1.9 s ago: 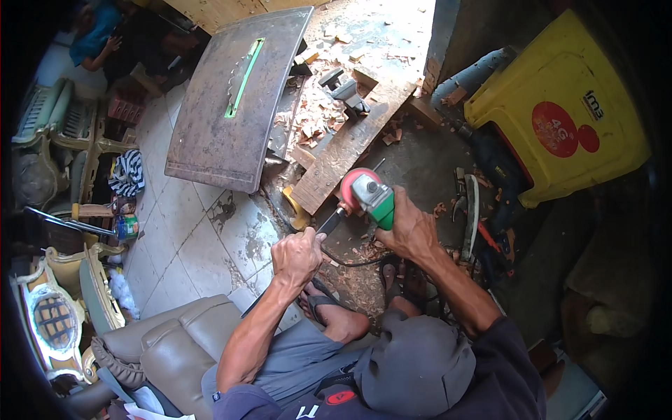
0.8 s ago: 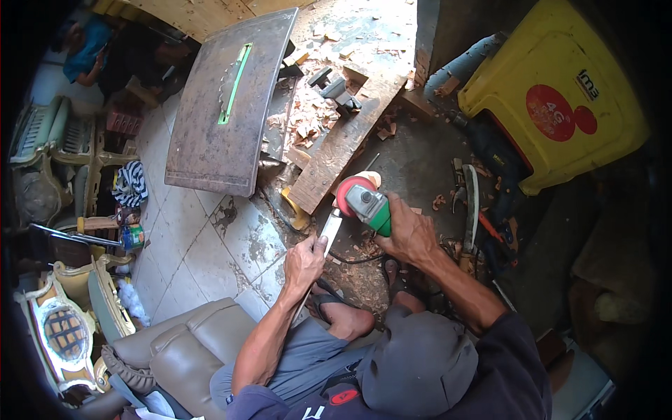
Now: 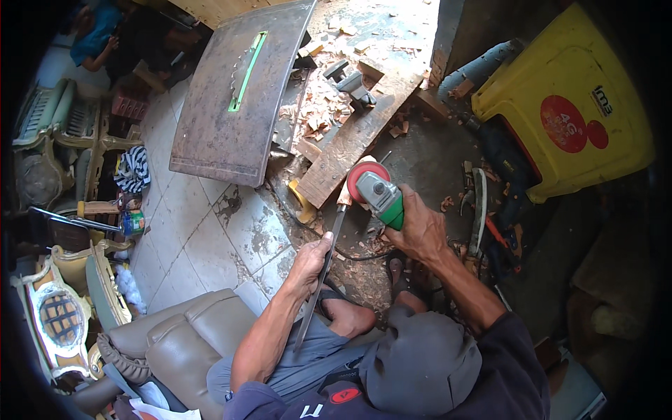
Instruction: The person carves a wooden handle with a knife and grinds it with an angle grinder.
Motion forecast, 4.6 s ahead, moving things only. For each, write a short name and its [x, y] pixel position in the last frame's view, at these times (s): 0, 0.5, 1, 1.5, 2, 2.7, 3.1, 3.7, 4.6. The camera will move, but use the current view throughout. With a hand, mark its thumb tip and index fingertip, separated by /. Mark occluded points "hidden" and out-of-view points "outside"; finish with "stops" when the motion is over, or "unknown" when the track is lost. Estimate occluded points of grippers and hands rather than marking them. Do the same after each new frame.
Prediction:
green angle grinder with red disc: [384, 202] [381, 201] [380, 201] [381, 203] [388, 201] [392, 202] [398, 205] [401, 203] [398, 209]
left hand: [329, 230]/[333, 253] [328, 230]/[331, 254] [335, 239]/[333, 256] [329, 230]/[338, 259] [335, 233]/[343, 264] [334, 233]/[341, 263] [334, 233]/[341, 265] [334, 232]/[340, 264] [330, 231]/[341, 260]
right hand: [392, 226]/[402, 182] [391, 224]/[396, 182] [391, 223]/[396, 182] [391, 226]/[397, 183] [395, 225]/[402, 183] [398, 226]/[408, 184] [401, 228]/[415, 187] stops

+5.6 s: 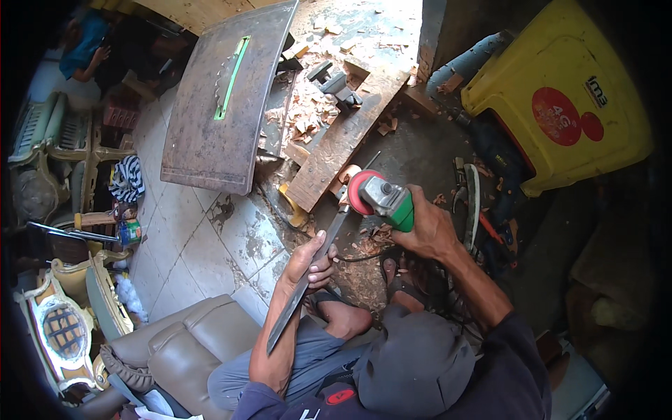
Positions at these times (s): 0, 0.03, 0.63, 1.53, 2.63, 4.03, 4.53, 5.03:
green angle grinder with red disc: [393, 205] [392, 203] [387, 191] [362, 183] [377, 184] [448, 212] [454, 214] [432, 220]
long knife with wooden handle: [317, 258] [318, 258] [324, 259] [325, 263] [316, 251] [373, 238] [385, 248] [377, 257]
left hand: [321, 230]/[333, 255] [320, 230]/[333, 255] [323, 232]/[333, 259] [325, 234]/[342, 258] [314, 228]/[321, 242] [365, 205]/[379, 225] [381, 201]/[395, 223] [374, 226]/[384, 245]
right hand: [399, 229]/[412, 185] [399, 229]/[411, 185] [399, 217]/[403, 175] [379, 204]/[377, 168] [385, 208]/[392, 166] [438, 231]/[454, 203] [442, 231]/[458, 204] [424, 238]/[439, 211]

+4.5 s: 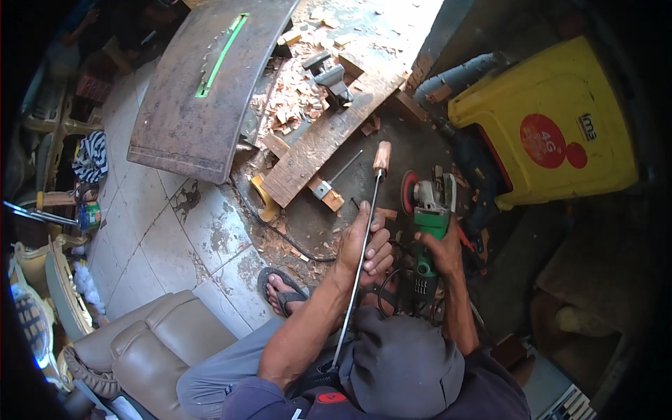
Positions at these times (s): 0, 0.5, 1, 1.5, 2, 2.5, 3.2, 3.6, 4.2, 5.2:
green angle grinder with red disc: [430, 219] [407, 224] [404, 196] [399, 194] [376, 197] [355, 208] [369, 198] [362, 203] [365, 195] [354, 179]
long knife with wooden handle: [363, 250] [353, 259] [322, 256] [292, 245] [282, 244] [274, 244] [279, 238] [278, 239] [275, 240] [271, 237]
left hand: [362, 202]/[376, 225] [350, 227]/[361, 247] [332, 236]/[342, 243] [303, 239]/[308, 239] [291, 241]/[291, 242] [284, 240]/[286, 233] [284, 240]/[287, 230] [284, 240]/[287, 229] [276, 246]/[284, 226] [272, 243]/[278, 223]
right hand: [419, 236]/[434, 211] [399, 242]/[414, 216] [390, 216]/[418, 192] [390, 214]/[413, 185] [373, 224]/[395, 184] [363, 230]/[382, 188] [370, 224]/[390, 186] [368, 225]/[387, 188] [367, 222]/[385, 187] [367, 203]/[375, 171]

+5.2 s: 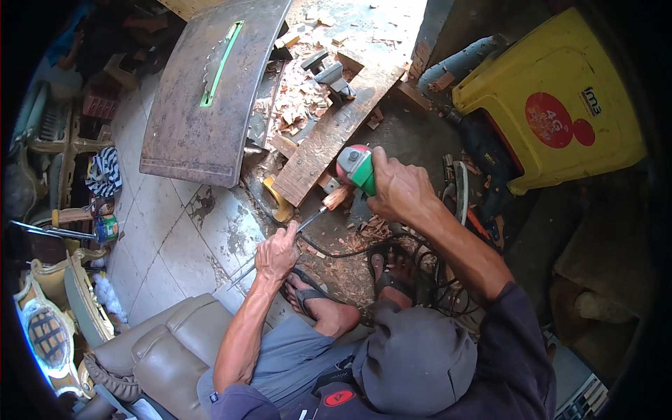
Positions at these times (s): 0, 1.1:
green angle grinder with red disc: [363, 173] [375, 186]
long knife with wooden handle: [287, 236] [300, 249]
left hand: [288, 243]/[293, 222] [308, 242]/[309, 253]
right hand: [378, 196]/[384, 164] [377, 216]/[391, 174]

